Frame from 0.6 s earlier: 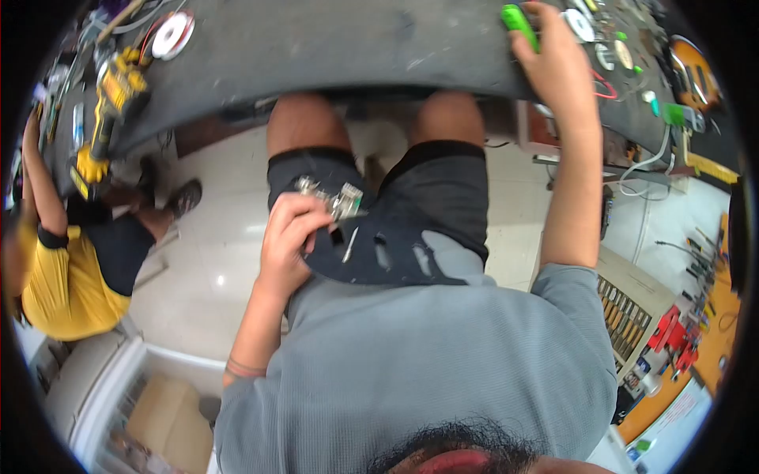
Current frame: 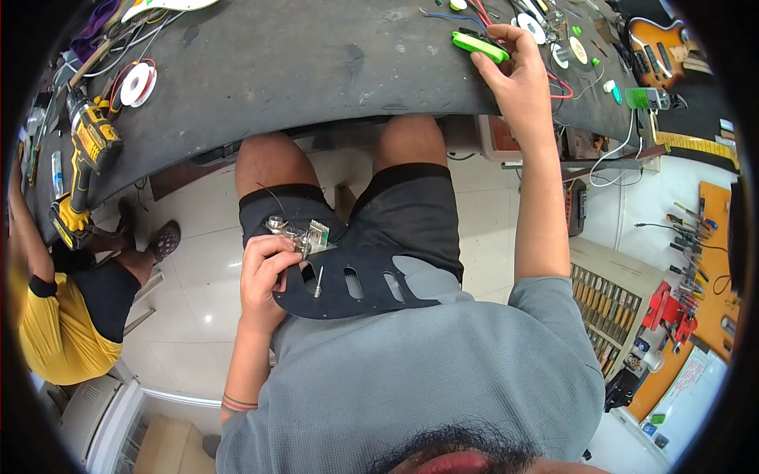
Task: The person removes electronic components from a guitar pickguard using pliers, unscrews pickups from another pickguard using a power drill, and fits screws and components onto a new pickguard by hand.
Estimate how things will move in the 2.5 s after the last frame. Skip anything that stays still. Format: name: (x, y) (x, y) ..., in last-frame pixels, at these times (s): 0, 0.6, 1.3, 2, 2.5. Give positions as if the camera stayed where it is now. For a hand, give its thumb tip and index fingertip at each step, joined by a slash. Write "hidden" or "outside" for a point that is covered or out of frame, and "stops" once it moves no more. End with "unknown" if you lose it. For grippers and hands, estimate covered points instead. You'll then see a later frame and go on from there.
green guitar pickup: (479, 46) hidden hidden (493, 31) (497, 30)
left hand: (305, 261)/(297, 253) (303, 260)/(290, 257) (304, 268)/(288, 264) stops
right hand: (476, 54)/(492, 32) (455, 37)/outside (452, 39)/(462, 17) (489, 38)/(497, 14) (492, 30)/(492, 7)

